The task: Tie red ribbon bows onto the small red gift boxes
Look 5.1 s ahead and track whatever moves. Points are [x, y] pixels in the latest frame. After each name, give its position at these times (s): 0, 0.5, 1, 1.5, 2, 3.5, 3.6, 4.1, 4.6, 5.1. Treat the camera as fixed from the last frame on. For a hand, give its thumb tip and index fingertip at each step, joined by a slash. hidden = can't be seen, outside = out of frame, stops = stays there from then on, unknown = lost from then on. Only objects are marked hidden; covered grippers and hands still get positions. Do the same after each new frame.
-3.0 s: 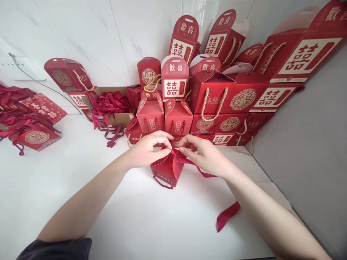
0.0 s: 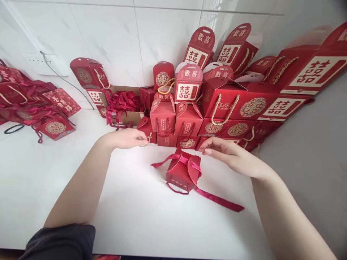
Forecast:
red satin ribbon: [192, 166] [196, 174] [197, 176] [200, 164] [201, 157] [196, 137] [196, 137] [195, 141] [195, 142] [198, 141]
right hand: [208, 150]/[204, 151] [202, 158]/[201, 169] [197, 178]/[200, 182] [208, 162]/[212, 171] [232, 134]/[236, 137] [199, 127]/[198, 134] [202, 123]/[200, 134] [200, 125]/[201, 134] [214, 116]/[209, 134] [223, 112]/[208, 122]

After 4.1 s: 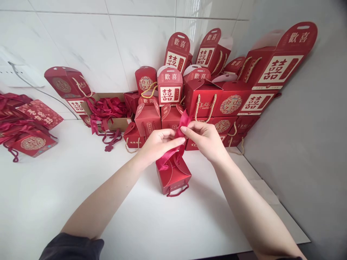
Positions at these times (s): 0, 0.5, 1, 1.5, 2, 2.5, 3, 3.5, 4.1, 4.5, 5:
small red gift box: [173, 176] [173, 176] [173, 176] [173, 176] [173, 176] [173, 176] [173, 176] [179, 178] [181, 177] [182, 178] [181, 180]
red satin ribbon: [178, 144] [178, 145] [180, 144] [170, 156] [171, 156] [172, 157] [173, 153] [203, 138] [200, 136] [203, 136] [187, 148]
left hand: [186, 139]/[181, 142] [184, 139]/[183, 142] [187, 144]/[184, 144] [186, 137]/[185, 142] [184, 135]/[183, 140] [186, 137]/[184, 143] [185, 141]/[181, 147] [179, 180]/[191, 160] [182, 173]/[184, 170] [183, 172]/[187, 171] [184, 172]/[187, 170]
right hand: [180, 128]/[183, 136] [192, 118]/[191, 136] [199, 114]/[188, 124] [189, 121]/[182, 129] [180, 130]/[182, 130] [188, 123]/[188, 123] [184, 129]/[185, 136] [229, 107]/[228, 118] [221, 109]/[218, 121] [223, 108]/[220, 121] [197, 147]/[196, 151]

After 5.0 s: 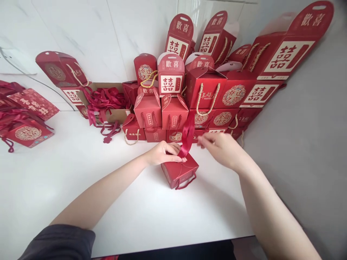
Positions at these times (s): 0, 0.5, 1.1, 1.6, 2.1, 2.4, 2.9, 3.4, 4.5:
small red gift box: [180, 170] [179, 170] [181, 169] [179, 170] [181, 168] [182, 162] [181, 167] [182, 169] [182, 171]
red satin ribbon: [187, 139] [181, 149] [186, 149] [184, 149] [197, 148] [174, 165] [169, 168] [175, 164] [186, 163]
left hand: [183, 162]/[187, 161] [183, 162]/[186, 161] [183, 163]/[186, 162] [183, 163]/[186, 162] [184, 159]/[188, 161] [185, 155]/[189, 157] [185, 160]/[184, 164] [184, 160]/[185, 163] [182, 157]/[185, 158]
right hand: [197, 138]/[196, 143] [182, 155]/[178, 152] [205, 137]/[207, 137] [184, 155]/[179, 153] [219, 134]/[216, 140] [158, 190]/[157, 195] [184, 148]/[182, 152] [191, 158]/[198, 158] [187, 161]/[185, 155]

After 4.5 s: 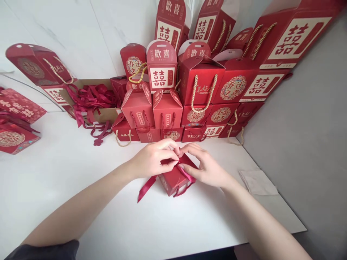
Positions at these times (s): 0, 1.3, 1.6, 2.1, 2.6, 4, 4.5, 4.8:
small red gift box: [176, 178] [184, 171] [182, 171] [182, 171] [184, 172] [181, 173] [183, 170] [183, 170]
red satin ribbon: [181, 168] [185, 170] [185, 173] [184, 174] [186, 173] [183, 171] stops
right hand: [182, 165]/[179, 159] [191, 158]/[184, 159] [186, 161]/[185, 160] [188, 160]/[187, 164] [187, 155]/[181, 161] [188, 161]/[187, 162] [187, 158]/[182, 161] [192, 157]/[186, 156]

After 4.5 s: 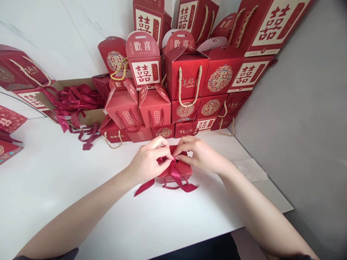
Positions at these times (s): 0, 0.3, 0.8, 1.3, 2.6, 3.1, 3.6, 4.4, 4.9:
red satin ribbon: [173, 167] [173, 167] [172, 168] [173, 168] [172, 167] [172, 167] [172, 167] [172, 166] [178, 154]
right hand: [178, 156]/[174, 159] [183, 154]/[177, 154] [181, 155]/[179, 157] [181, 157]/[176, 159] [177, 155]/[172, 158] [182, 156]/[177, 155] [186, 151]/[179, 150] [184, 154]/[178, 151] [208, 139]/[196, 135]

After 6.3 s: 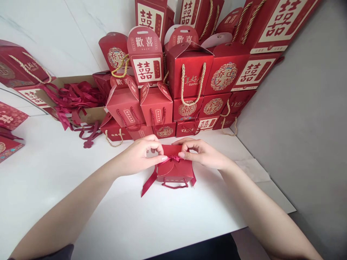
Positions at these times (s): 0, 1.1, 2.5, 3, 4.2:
small red gift box: [175, 166] [173, 165] [167, 173] stops
red satin ribbon: [174, 158] [172, 159] [168, 160] [165, 164] [165, 164]
left hand: [167, 157]/[159, 159] [158, 164]/[149, 166] [171, 166]/[173, 162] [170, 162]/[169, 161] [168, 158]/[162, 158]
right hand: [179, 155]/[185, 160] [189, 155]/[195, 162] [179, 162]/[171, 163] [172, 155]/[173, 156] [173, 160]/[173, 165]

